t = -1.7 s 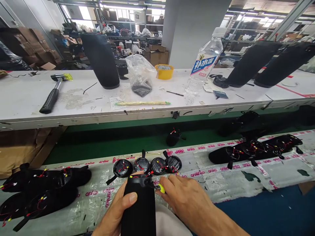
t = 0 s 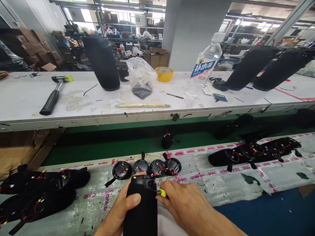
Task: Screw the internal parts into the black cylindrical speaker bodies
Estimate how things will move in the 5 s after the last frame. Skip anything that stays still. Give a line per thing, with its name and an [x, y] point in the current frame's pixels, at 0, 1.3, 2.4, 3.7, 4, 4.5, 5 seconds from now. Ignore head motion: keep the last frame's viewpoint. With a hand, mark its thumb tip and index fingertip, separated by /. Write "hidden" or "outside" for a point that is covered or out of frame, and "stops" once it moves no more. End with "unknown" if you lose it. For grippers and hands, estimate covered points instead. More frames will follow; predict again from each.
yellow and black screwdriver: [163, 193] [163, 189] [164, 196] [162, 196] [174, 184] [167, 193] [169, 194]
left hand: [139, 194]/[143, 176] [127, 192]/[136, 172] unknown
right hand: [162, 195]/[163, 194] [157, 195]/[159, 195] [162, 199]/[164, 196] [166, 200]/[166, 199] [172, 190]/[170, 187] [181, 191]/[171, 189] [180, 186]/[172, 184]

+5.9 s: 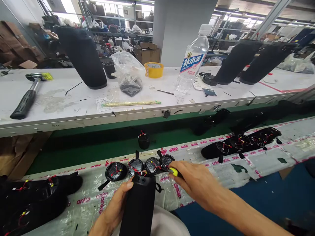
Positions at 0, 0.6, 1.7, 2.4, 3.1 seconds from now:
yellow and black screwdriver: [174, 172] [155, 190] [150, 199] [164, 195] [194, 190]
black cylindrical speaker body: [139, 206] [132, 210] [130, 213] [127, 208] [184, 179]
left hand: [135, 183]/[145, 180] [130, 191]/[133, 177] [136, 199]/[125, 178] [136, 193]/[122, 177] unknown
right hand: [174, 175]/[171, 170] [156, 196]/[151, 192] [158, 202]/[154, 203] [153, 199]/[150, 185] [188, 189]/[188, 185]

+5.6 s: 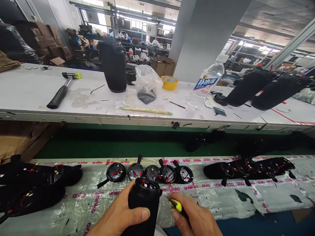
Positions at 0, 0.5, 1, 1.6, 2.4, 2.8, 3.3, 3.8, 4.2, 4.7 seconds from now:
yellow and black screwdriver: hidden [164, 208] [164, 211] [165, 205] [162, 206] [161, 206] [162, 206] [162, 208] [172, 193] [158, 202]
black cylindrical speaker body: [143, 208] [141, 214] [143, 214] [143, 213] [141, 214] [141, 215] [141, 216] [144, 215] [139, 212] [138, 214]
left hand: [150, 209]/[154, 180] [151, 215]/[151, 184] [153, 217]/[149, 183] [151, 211]/[152, 181] [153, 212]/[151, 181] [152, 212]/[149, 184] [152, 213]/[148, 182] [155, 214]/[148, 183] [142, 200]/[143, 180] [149, 209]/[145, 181]

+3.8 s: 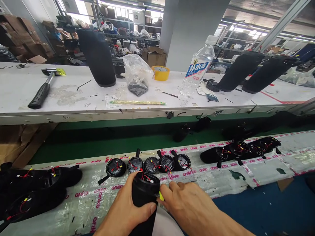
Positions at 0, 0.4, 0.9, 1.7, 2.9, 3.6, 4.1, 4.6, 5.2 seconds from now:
yellow and black screwdriver: [161, 195] [170, 180] [157, 190] [166, 188] [162, 187] [161, 189] stops
left hand: [155, 201]/[146, 174] [141, 190]/[142, 172] [149, 197]/[143, 173] [151, 198]/[143, 173] unknown
right hand: [168, 198]/[165, 199] [163, 183]/[164, 188] [158, 193]/[158, 192] [161, 187]/[160, 186] [160, 187]/[160, 189] [159, 190]/[161, 192] [161, 194]/[163, 195] [160, 192]/[162, 192] [159, 192]/[161, 192]

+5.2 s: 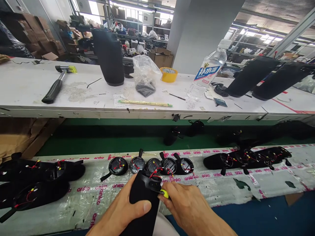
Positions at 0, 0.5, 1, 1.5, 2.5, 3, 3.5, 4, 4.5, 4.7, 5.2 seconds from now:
yellow and black screwdriver: [165, 193] [162, 195] [165, 188] [160, 194] [161, 195] [161, 194] [161, 195] [167, 193] [167, 186] [165, 189] [161, 189]
black cylindrical speaker body: [143, 205] [142, 204] [145, 202] [142, 204] [142, 206] [143, 204] [143, 203] [141, 202] [137, 201] [137, 202] [138, 203]
left hand: [150, 201]/[150, 172] [150, 201]/[143, 174] [150, 194]/[148, 174] [153, 199]/[146, 176] [153, 203]/[145, 175] [147, 194]/[142, 174] [150, 197]/[144, 170] [143, 190]/[144, 170] [135, 186]/[139, 169] [141, 192]/[146, 173] [145, 192]/[145, 172]
right hand: [162, 194]/[164, 194] [161, 198]/[165, 200] [161, 189]/[163, 190] [160, 196]/[162, 197] [164, 198]/[165, 199] [161, 197]/[165, 199] [161, 198]/[165, 199] [162, 195]/[163, 195] [166, 190]/[162, 185] [164, 193]/[161, 189] [161, 190]/[160, 189]

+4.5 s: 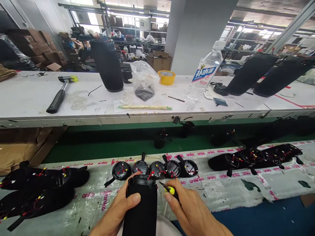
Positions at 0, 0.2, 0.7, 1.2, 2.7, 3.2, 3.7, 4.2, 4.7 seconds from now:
yellow and black screwdriver: [171, 190] [169, 193] [165, 193] [173, 167] hidden [168, 186] [162, 188] [156, 189] [154, 191]
black cylindrical speaker body: [141, 206] [141, 208] [142, 209] [148, 202] hidden hidden hidden hidden hidden
black cylindrical speaker body: [160, 139] [160, 139] [160, 139] [160, 139] [147, 185] [143, 196] [139, 198] stops
left hand: [139, 192]/[142, 174] [144, 197]/[149, 177] [149, 197]/[148, 176] [148, 216]/[149, 182] [147, 189]/[163, 168] [151, 195]/[153, 170] [142, 194]/[145, 177] [146, 189]/[135, 171] [146, 192]/[131, 171]
right hand: [170, 194]/[165, 190] [167, 197]/[164, 193] [165, 195]/[163, 194] [169, 167]/[169, 165] unknown

